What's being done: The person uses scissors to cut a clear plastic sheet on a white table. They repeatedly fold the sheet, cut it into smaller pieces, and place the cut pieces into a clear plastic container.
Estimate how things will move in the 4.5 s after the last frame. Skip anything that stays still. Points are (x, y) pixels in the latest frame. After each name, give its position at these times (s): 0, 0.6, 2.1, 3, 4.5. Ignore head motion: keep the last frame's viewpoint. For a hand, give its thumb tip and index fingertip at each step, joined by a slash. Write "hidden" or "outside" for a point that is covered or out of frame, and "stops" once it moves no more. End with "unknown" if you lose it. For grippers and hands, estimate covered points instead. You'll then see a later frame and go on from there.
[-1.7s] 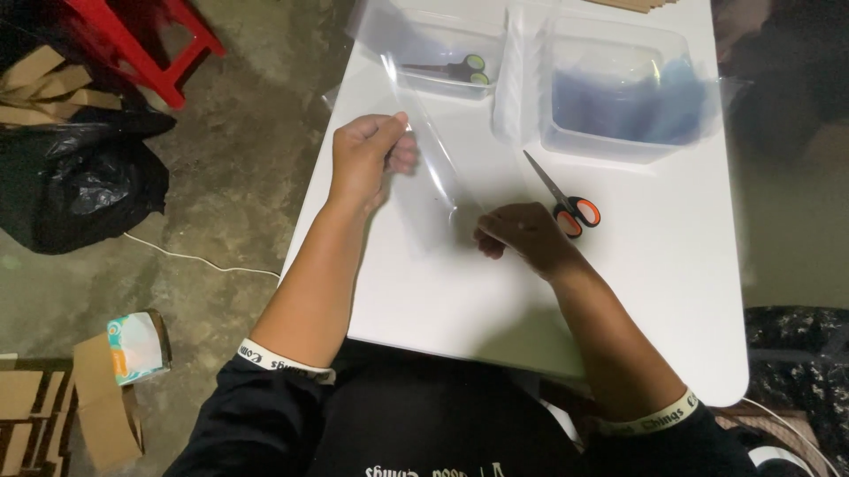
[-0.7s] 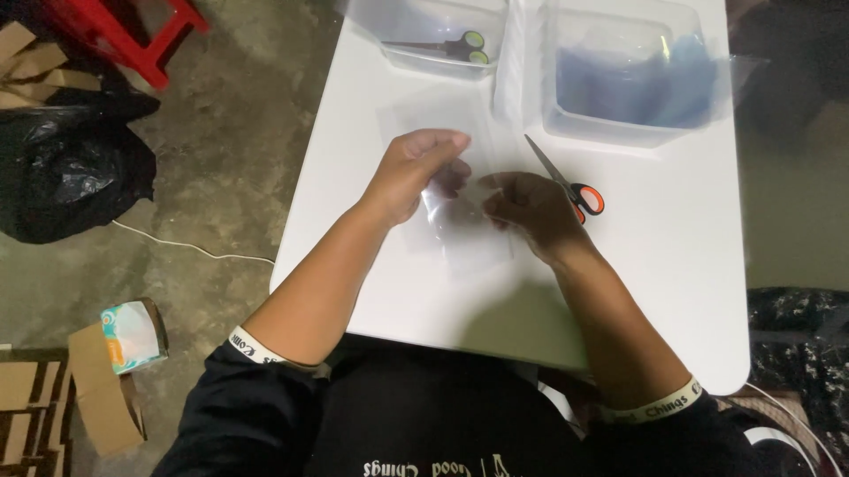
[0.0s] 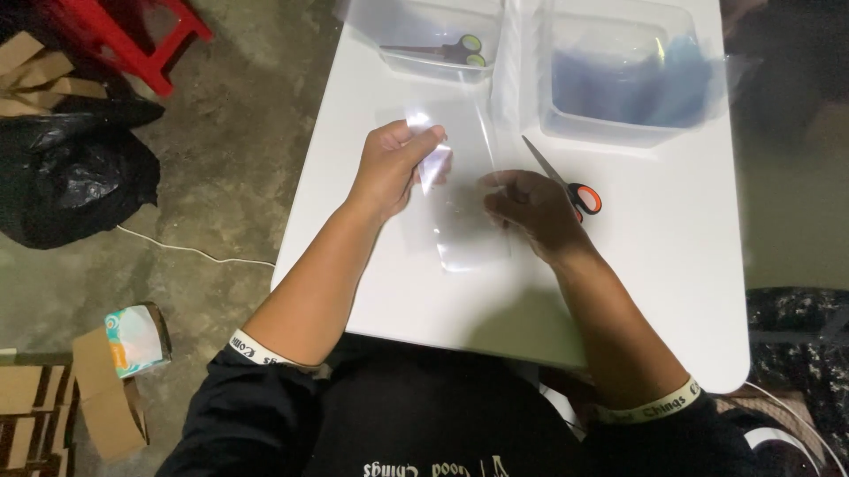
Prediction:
narrow clear plastic sheet: (460, 183) (474, 191) (480, 193) (479, 197) (492, 229)
left hand: (438, 133)/(439, 138) (462, 153)/(465, 158) (454, 147)/(456, 147) (438, 132)/(440, 117) (463, 156)/(468, 148)
right hand: (479, 200)/(484, 184) (494, 177)/(491, 190) (514, 170)/(504, 184) stops

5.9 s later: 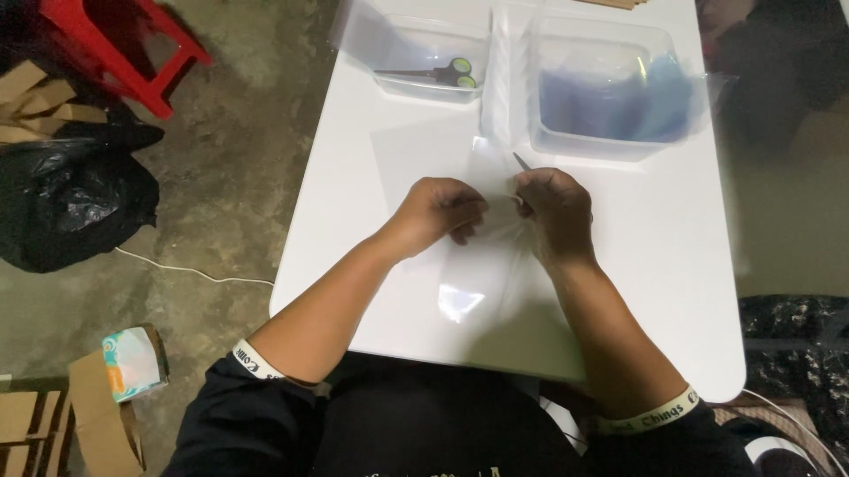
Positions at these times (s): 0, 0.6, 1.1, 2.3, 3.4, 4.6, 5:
narrow clear plastic sheet: (483, 231) (470, 228) (456, 219) stops
left hand: (481, 208)/(487, 208) (468, 207)/(467, 207) (451, 197)/(451, 199) (440, 207)/(435, 174) (452, 226)/(465, 199) (475, 253)/(475, 199) (473, 255)/(471, 202)
right hand: (520, 185)/(514, 192) (508, 185)/(509, 186) (466, 216)/(472, 220) (458, 235)/(466, 225) (456, 238)/(477, 237) (473, 208)/(501, 215) (481, 191)/(485, 168)

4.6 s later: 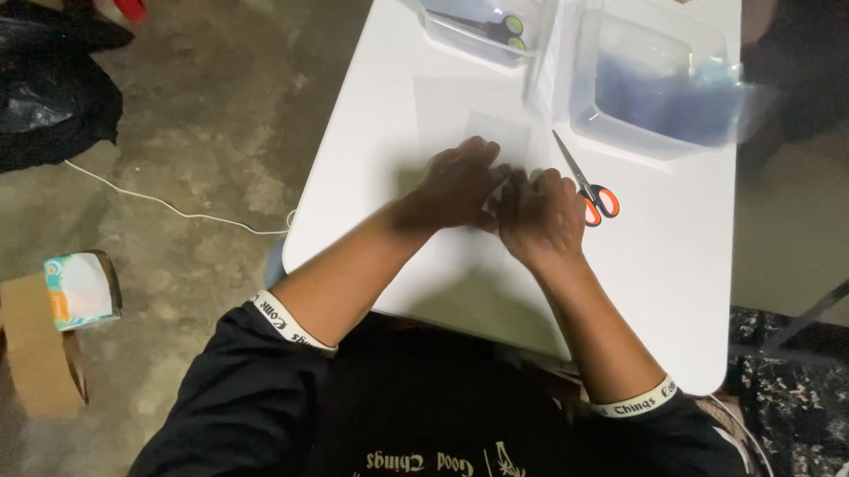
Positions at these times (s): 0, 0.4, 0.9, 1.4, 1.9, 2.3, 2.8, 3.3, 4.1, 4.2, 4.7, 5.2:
left hand: (497, 227)/(506, 172) (498, 229)/(503, 174) (498, 232)/(503, 171) (499, 230)/(505, 170) (497, 233)/(505, 172) (497, 235)/(504, 170) (500, 255)/(505, 172) stops
right hand: (507, 180)/(529, 192) (520, 164)/(523, 141) (535, 181)/(517, 167) (521, 244)/(502, 224) (502, 292)/(492, 279) (514, 305)/(491, 283) (509, 259)/(501, 235) (527, 183)/(526, 157) (524, 199)/(515, 178) (522, 210)/(509, 189) (513, 279)/(498, 253) (517, 278)/(502, 257)

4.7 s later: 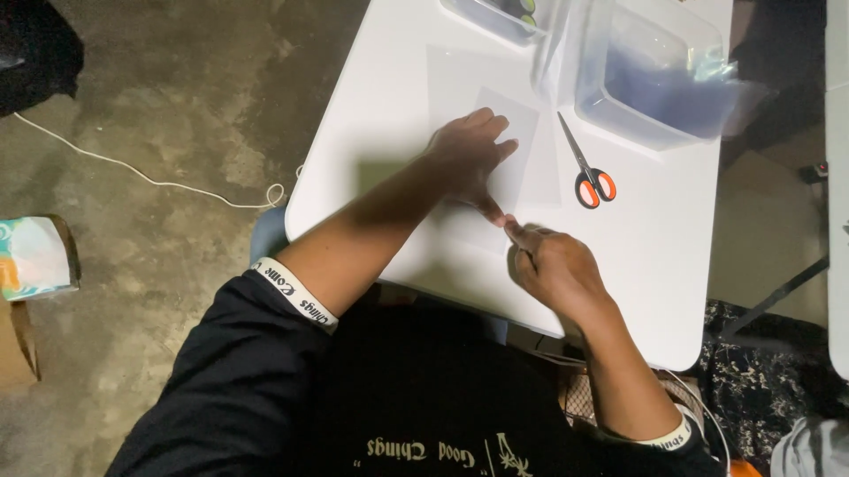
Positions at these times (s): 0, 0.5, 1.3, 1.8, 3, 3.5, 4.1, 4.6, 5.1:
narrow clear plastic sheet: (492, 172) (490, 173) (490, 170) (489, 171) (491, 175) (480, 184) (476, 203) (479, 197) (640, 132)
left hand: (506, 229)/(513, 147) (505, 228)/(515, 146) (500, 230)/(512, 148) (501, 230)/(513, 147) (508, 210)/(518, 132) (473, 107)/(478, 88) (458, 101)/(462, 89) (463, 105)/(464, 92) (455, 85)/(467, 89)
right hand: (519, 253)/(503, 229) (525, 252)/(508, 232) (535, 165)/(525, 147) (534, 163)/(533, 127) (564, 178)/(552, 156) (513, 146)/(531, 118) (507, 176)/(524, 157) (509, 179)/(522, 179) (696, 105)/(712, 133)

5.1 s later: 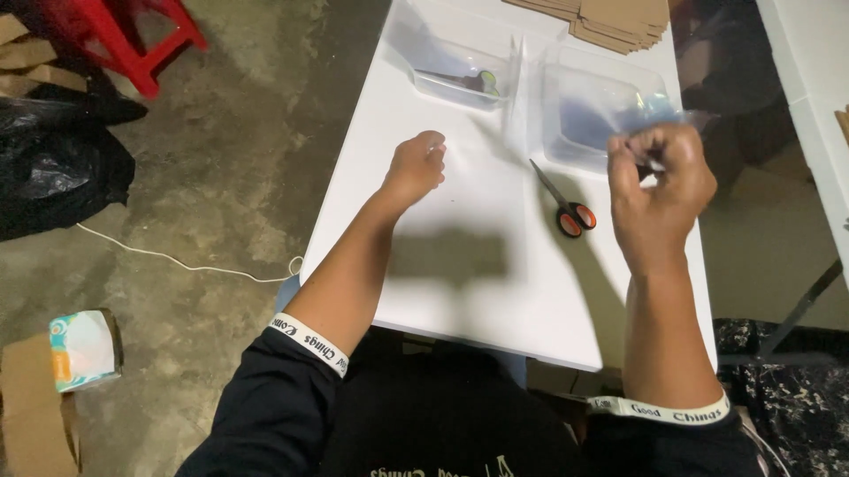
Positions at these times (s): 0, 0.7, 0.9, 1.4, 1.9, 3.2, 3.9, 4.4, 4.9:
narrow clear plastic sheet: (584, 166) (482, 223) (484, 228) (478, 225) (476, 221) (473, 229) stops
left hand: (433, 150)/(446, 152) (490, 211)/(487, 178) (487, 254)/(487, 195) (502, 282)/(490, 182) stops
right hand: (623, 138)/(639, 157) (496, 273)/(487, 273) (480, 299)/(484, 274) (503, 277)/(499, 263) (502, 251)/(506, 232) (518, 264)/(508, 250) (531, 301)/(507, 287) (514, 251)/(507, 234) (510, 208)/(504, 174)

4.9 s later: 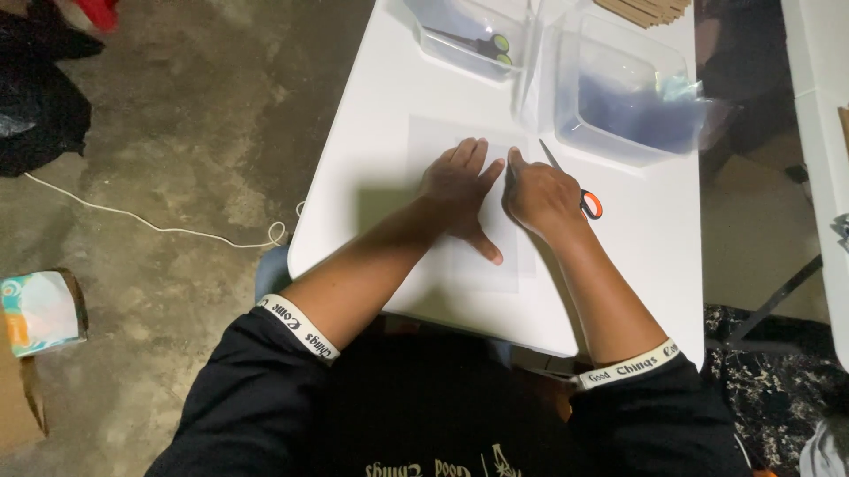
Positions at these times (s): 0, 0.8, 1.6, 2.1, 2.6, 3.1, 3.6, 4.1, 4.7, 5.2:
narrow clear plastic sheet: (480, 215) (480, 215) (485, 216) (493, 214) (510, 216) (510, 216) (510, 216) (508, 217) (510, 208) (533, 194)
left hand: (506, 268)/(500, 164) (508, 265)/(498, 162) (505, 266)/(497, 163) (500, 206)/(497, 137) (490, 167)/(483, 113) (479, 158)/(461, 110) (482, 154)/(446, 145) (487, 154)/(484, 135) (501, 140)/(498, 116) (524, 152)/(504, 126)
right hand: (517, 190)/(513, 153) (526, 252)/(515, 236) (531, 323)/(513, 291) (534, 206)/(524, 176) (537, 168)/(528, 151) (533, 169)/(521, 160) (540, 172)/(522, 155) (544, 163)/(537, 145) (510, 177)/(500, 161) (549, 163)/(535, 145)

